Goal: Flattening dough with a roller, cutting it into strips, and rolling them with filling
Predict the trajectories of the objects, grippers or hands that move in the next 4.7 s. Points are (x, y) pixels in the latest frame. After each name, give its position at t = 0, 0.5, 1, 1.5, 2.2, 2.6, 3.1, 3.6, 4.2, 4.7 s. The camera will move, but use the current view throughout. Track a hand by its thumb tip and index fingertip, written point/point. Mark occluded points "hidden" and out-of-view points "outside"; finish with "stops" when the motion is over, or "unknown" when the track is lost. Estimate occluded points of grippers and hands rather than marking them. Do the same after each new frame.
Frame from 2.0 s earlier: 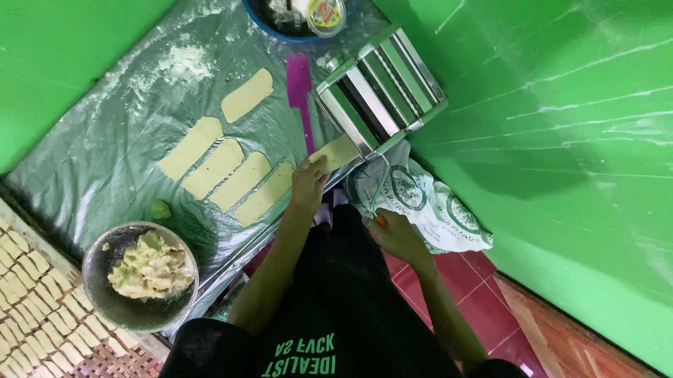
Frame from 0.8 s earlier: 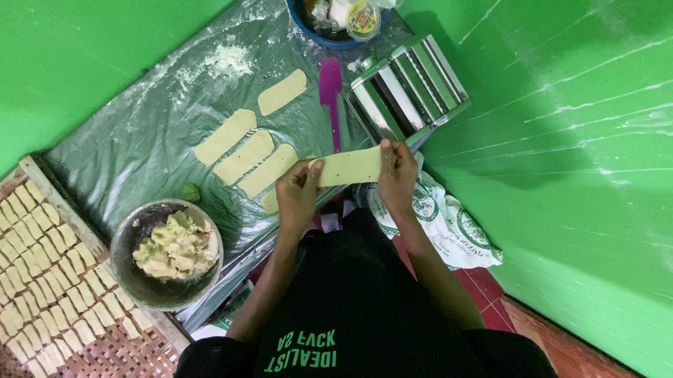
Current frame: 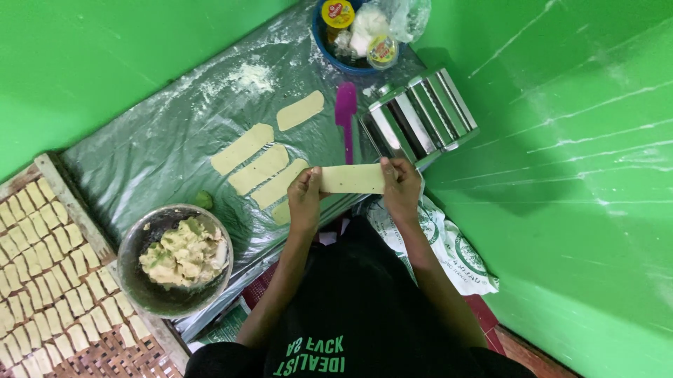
flat dough strip: (352, 178) (318, 148) (316, 135) (322, 133) (319, 121) stops
small piece of dough: (203, 200) (203, 200) (203, 200) (203, 200) (203, 200) (203, 200) (194, 166) (250, 201) (266, 190) (272, 206)
left hand: (313, 170)/(325, 175) (289, 156)/(298, 158) (298, 143)/(297, 148) (298, 144)/(298, 146) (249, 179)/(246, 170) (265, 218)/(265, 214) (260, 236)/(260, 227) (263, 189)/(265, 181) (268, 172)/(277, 169) (246, 173)/(274, 200)
right hand: (386, 159)/(385, 168) (339, 130)/(338, 131) (338, 113)/(336, 115) (344, 114)/(341, 111) (317, 157)/(313, 146) (239, 179)/(226, 170) (210, 171)/(211, 162) (272, 209)/(266, 184) (307, 190)/(306, 172) (306, 178)/(303, 168)

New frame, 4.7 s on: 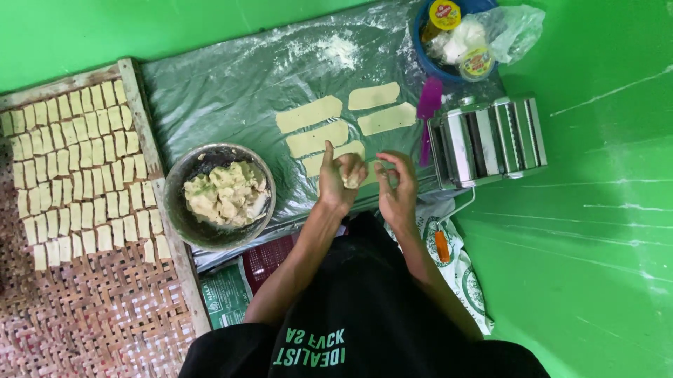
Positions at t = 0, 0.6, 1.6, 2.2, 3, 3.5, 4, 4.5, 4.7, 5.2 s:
small piece of dough: (351, 176) (448, 169) (457, 200) (425, 178) (435, 195) (419, 187) (470, 200) (443, 221) (440, 233) (433, 263)
left hand: (323, 138)/(342, 173) (355, 150)/(401, 153) (391, 152)/(426, 165) (429, 154)/(442, 151) (420, 153)/(448, 172) (374, 117)/(396, 104) (381, 137)/(440, 140) (407, 156)/(445, 155) (421, 166)/(445, 162) (386, 170)/(433, 173)
right hand: (377, 163)/(378, 153) (440, 167)/(441, 150) (491, 177)/(459, 201) (443, 179)/(430, 154) (447, 163)/(445, 138) (410, 180)/(417, 144) (474, 179)/(481, 160) (442, 196)/(425, 189) (431, 209)/(433, 188) (427, 238)/(417, 214)

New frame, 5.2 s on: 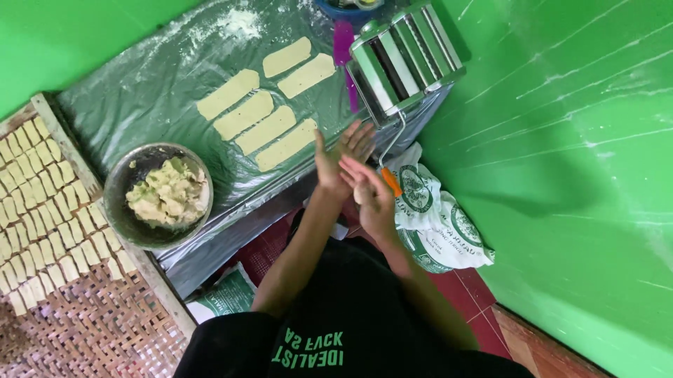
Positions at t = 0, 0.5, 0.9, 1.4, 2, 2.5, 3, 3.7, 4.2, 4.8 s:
small piece of dough: (359, 193) (354, 182) (350, 173) (346, 161) (359, 158) (358, 169) (354, 170) (330, 173) (296, 185) (223, 178)
left hand: (311, 128)/(360, 117) (338, 130)/(375, 123) (359, 150)/(370, 139) (333, 144)/(353, 165) (362, 170)/(368, 161) (359, 175)/(366, 171) (354, 167)/(362, 172) (340, 173)/(344, 183) (284, 174)/(306, 180) (225, 170)/(230, 184)
right hand: (357, 176)/(346, 157) (351, 161)/(347, 133) (368, 135)/(358, 111) (393, 143)/(368, 133) (374, 161)/(372, 140) (371, 172)/(363, 153) (362, 173)/(361, 156) (338, 174)/(337, 163) (304, 184)/(295, 172) (238, 183)/(232, 162)

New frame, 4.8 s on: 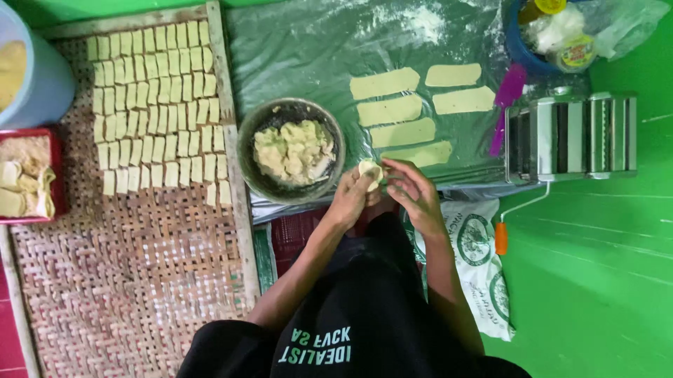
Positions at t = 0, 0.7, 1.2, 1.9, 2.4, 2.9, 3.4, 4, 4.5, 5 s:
small piece of dough: (370, 173) (355, 155) (358, 157) (372, 162) (377, 152) (380, 163) (378, 162) (382, 166) (424, 176) (499, 209)
left hand: (376, 168)/(374, 182) (362, 155)/(370, 153) (360, 143)/(362, 164) (384, 154)/(386, 162) (385, 158)/(383, 141) (391, 181)/(388, 162) (392, 169)/(389, 158) (386, 182)/(389, 174) (428, 173)/(432, 169) (494, 209)/(495, 202)
right hand: (385, 187)/(384, 162) (379, 189)/(382, 139) (378, 180)/(385, 139) (363, 178)/(374, 153) (365, 166)/(396, 136) (372, 173)/(378, 144) (369, 170)/(378, 137) (371, 168)/(372, 149) (436, 194)/(438, 182) (507, 214)/(495, 213)

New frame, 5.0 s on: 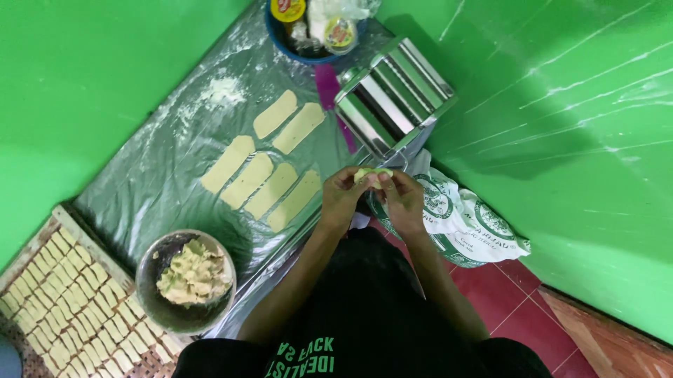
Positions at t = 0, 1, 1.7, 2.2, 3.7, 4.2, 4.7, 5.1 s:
small piece of dough: (373, 175) (415, 126) (414, 127) (401, 132) (409, 129) (400, 143) (397, 152) (379, 159)
pasta machine crank with orange grip: (380, 204) (380, 204) (435, 205) (422, 217) (420, 202) (454, 207) (467, 175) (426, 200)
left hand: (372, 177)/(370, 170) (416, 131)/(406, 125) (404, 131)/(420, 129) (389, 132)/(400, 131) (394, 112)/(399, 120) (377, 149)/(382, 150) (382, 160)/(378, 154) (376, 157)/(378, 152)
right hand: (381, 174)/(375, 179) (427, 132)/(424, 122) (416, 201)/(407, 207) (396, 223)/(401, 223) (409, 202)/(411, 213) (426, 220)/(441, 233) (452, 179)/(455, 187) (413, 204)/(418, 215)

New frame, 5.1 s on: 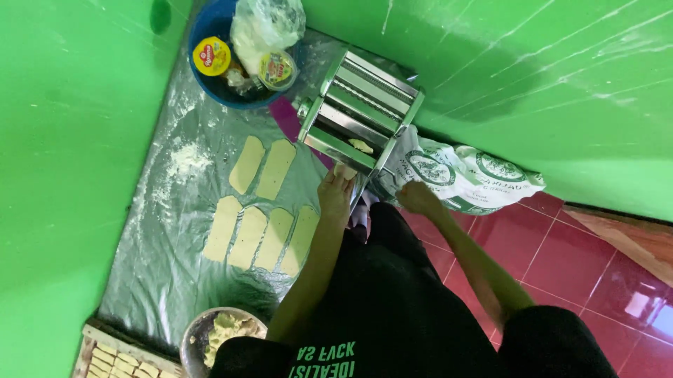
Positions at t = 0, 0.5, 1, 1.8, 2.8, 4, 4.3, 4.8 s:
small piece of dough: (346, 170) (341, 172) (343, 174) (306, 185) (337, 180) (337, 190) (330, 197) (341, 192)
pasta machine crank with orange grip: (405, 193) (421, 216) (446, 138) (395, 205) hidden (403, 220) stops
left hand: (341, 170)/(342, 163) (343, 168)/(338, 167) (340, 174)/(336, 173) (300, 184)/(298, 182) (306, 199)/(302, 186) (325, 199)/(335, 184) (326, 202)/(332, 185) (326, 202)/(329, 190)
right hand: (399, 195)/(409, 202) (405, 225)/(424, 228) (435, 144)/(445, 146) (378, 211)/(391, 203) (369, 170)/(366, 171) (340, 207)/(327, 198) (333, 225)/(321, 204) (353, 183)/(351, 181)

